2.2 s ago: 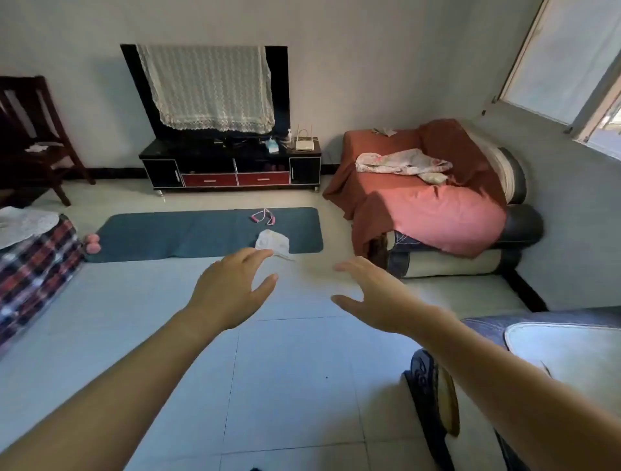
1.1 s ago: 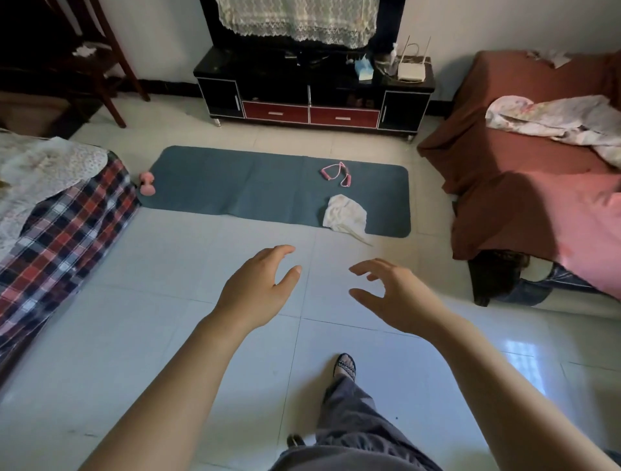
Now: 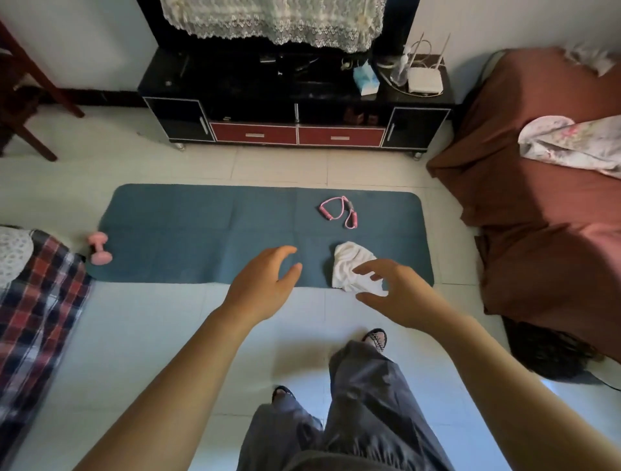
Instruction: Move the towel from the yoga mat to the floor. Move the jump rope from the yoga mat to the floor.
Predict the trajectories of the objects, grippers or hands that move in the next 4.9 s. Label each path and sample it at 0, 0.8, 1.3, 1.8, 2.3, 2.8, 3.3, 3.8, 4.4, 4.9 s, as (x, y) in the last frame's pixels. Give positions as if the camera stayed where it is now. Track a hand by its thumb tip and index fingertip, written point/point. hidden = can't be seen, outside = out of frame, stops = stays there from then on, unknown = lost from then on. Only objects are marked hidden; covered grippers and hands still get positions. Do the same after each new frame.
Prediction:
white towel: (351, 266) (351, 266) (351, 266) (351, 266) (353, 274) (396, 294) (403, 299) (413, 305) stops
left hand: (297, 261)/(294, 245) (332, 167)/(330, 163) (325, 208)/(325, 205) (338, 246)/(338, 243) (348, 250)/(349, 246) (380, 266)/(383, 262) (371, 263)/(374, 259) (370, 263)/(373, 259) (333, 231)/(334, 225) (315, 240)/(315, 229)
right hand: (355, 294)/(353, 270) (364, 181)/(365, 172) (340, 227)/(345, 219) (343, 261)/(348, 247) (351, 269)/(355, 265) (401, 285)/(412, 281) (391, 289)/(397, 286) (392, 290)/(397, 284) (355, 231)/(357, 224) (336, 230)/(343, 218)

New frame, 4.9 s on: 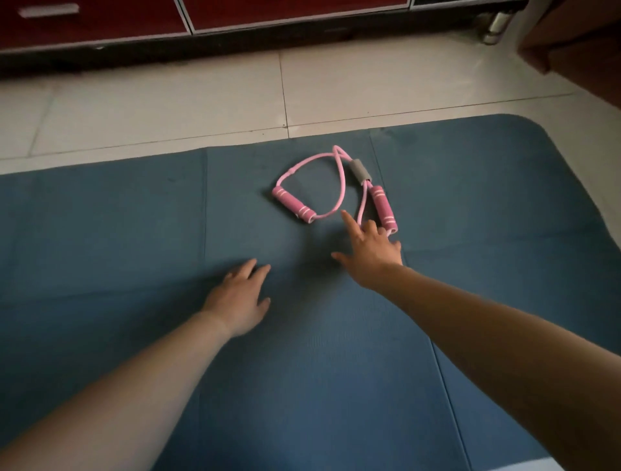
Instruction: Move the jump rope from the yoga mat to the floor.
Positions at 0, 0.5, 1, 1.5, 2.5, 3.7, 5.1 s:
pink jump rope: (337, 187) (322, 187) (317, 186) (317, 200) hidden hidden hidden
left hand: (271, 296)/(267, 259) (268, 284)/(267, 253) (265, 305)/(254, 259) (265, 305)/(254, 258) unknown
right hand: (334, 251)/(347, 208) (312, 239)/(300, 211) (303, 224)/(302, 208) (293, 241)/(301, 230) unknown

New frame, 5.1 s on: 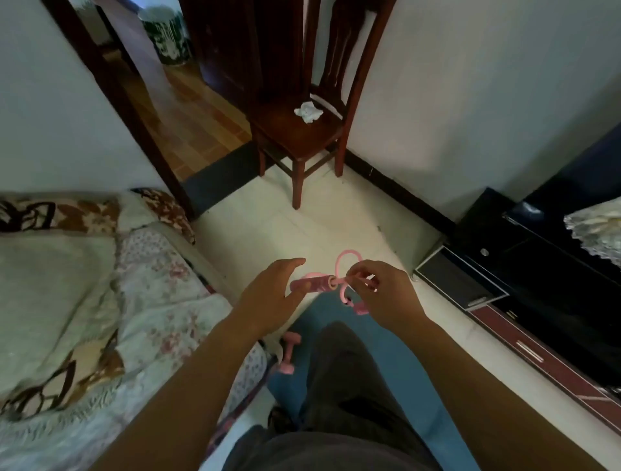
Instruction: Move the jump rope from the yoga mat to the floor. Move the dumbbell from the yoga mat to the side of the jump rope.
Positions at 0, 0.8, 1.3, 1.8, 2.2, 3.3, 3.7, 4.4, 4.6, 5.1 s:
pink jump rope: (340, 282) (356, 119) (388, 119) (380, 159) (372, 198) (374, 212) stops
left hand: (311, 279)/(306, 255) (346, 69)/(344, 68) (378, 66)/(381, 70) (378, 107)/(384, 112) (375, 166)/(380, 168) (366, 199)/(370, 197) (371, 240)/(377, 242) (325, 304)/(330, 311) (309, 316)/(315, 325) (298, 325)/(307, 335)
right hand: (349, 279)/(347, 277) (364, 83)/(364, 86) (396, 81)/(396, 84) (389, 131)/(387, 132) (378, 178)/(377, 179) (371, 206)/(376, 206) (357, 248)/(364, 252) (315, 314)/(319, 324) (299, 330)/(301, 340) (298, 338)/(295, 350)

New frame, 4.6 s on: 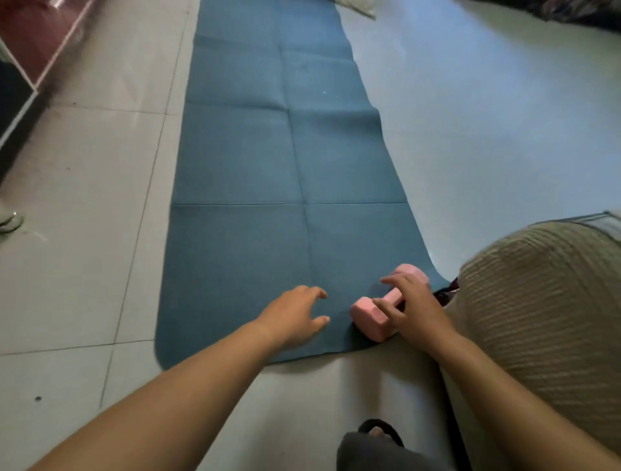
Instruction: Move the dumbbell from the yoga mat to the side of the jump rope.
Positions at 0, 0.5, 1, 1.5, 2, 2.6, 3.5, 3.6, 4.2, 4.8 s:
pink dumbbell: (390, 300) (390, 300) (385, 304) (350, 300) (324, 307) (324, 304) outside outside outside outside
left hand: (329, 314)/(325, 290) (354, 325)/(344, 294) (397, 338)/(362, 291) (336, 325)/(332, 282) (313, 339)/(302, 284) (307, 328)/(298, 294) outside outside outside outside
right hand: (373, 301)/(379, 282) (381, 291)/(396, 278) (392, 275)/(407, 263) (372, 292)/(382, 275) (357, 326)/(357, 279) (350, 304)/(347, 275) outside outside outside outside

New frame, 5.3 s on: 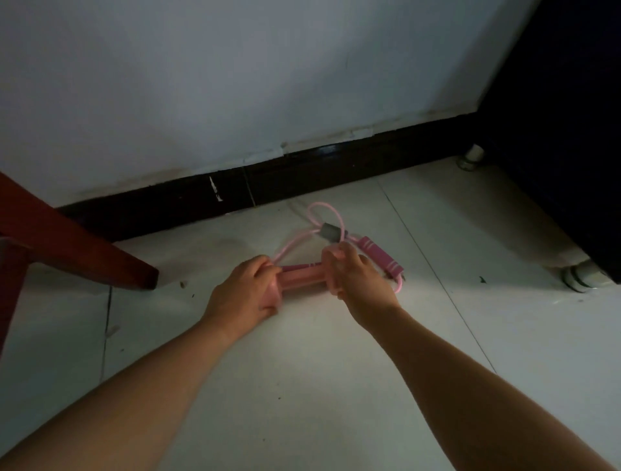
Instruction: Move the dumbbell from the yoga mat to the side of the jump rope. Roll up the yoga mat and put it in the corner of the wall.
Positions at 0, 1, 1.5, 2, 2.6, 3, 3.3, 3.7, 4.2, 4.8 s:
pink dumbbell: (302, 277) (323, 259) (323, 259) (323, 259) hidden hidden hidden hidden hidden hidden
left hand: (277, 312)/(280, 267) (517, 387)/(545, 329) outside outside outside outside outside outside outside outside
right hand: (338, 282)/(324, 261) outside outside outside outside outside outside outside outside outside

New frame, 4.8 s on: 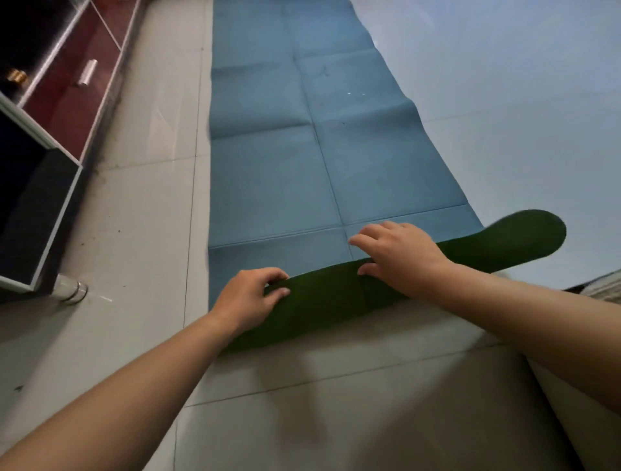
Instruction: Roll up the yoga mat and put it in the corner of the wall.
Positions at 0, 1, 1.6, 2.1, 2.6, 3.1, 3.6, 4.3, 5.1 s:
blue and green yoga mat: (320, 146) (326, 178) (326, 179) (327, 176) (322, 192) (322, 191) (323, 193) stops
left hand: (289, 289)/(290, 277) (321, 308)/(307, 270) (312, 294)/(308, 264) (307, 291)/(304, 274) (300, 324)/(294, 298) (299, 302)/(291, 272) (300, 304)/(292, 287) (291, 273)/(284, 258) (298, 294)/(293, 249)
right hand: (356, 268)/(350, 237) (358, 288)/(344, 252) (363, 296)/(344, 252) (370, 288)/(352, 269) (362, 319)/(341, 279) (355, 299)/(348, 253) (362, 304)/(364, 280) (347, 293)/(340, 265) (363, 293)/(338, 232)

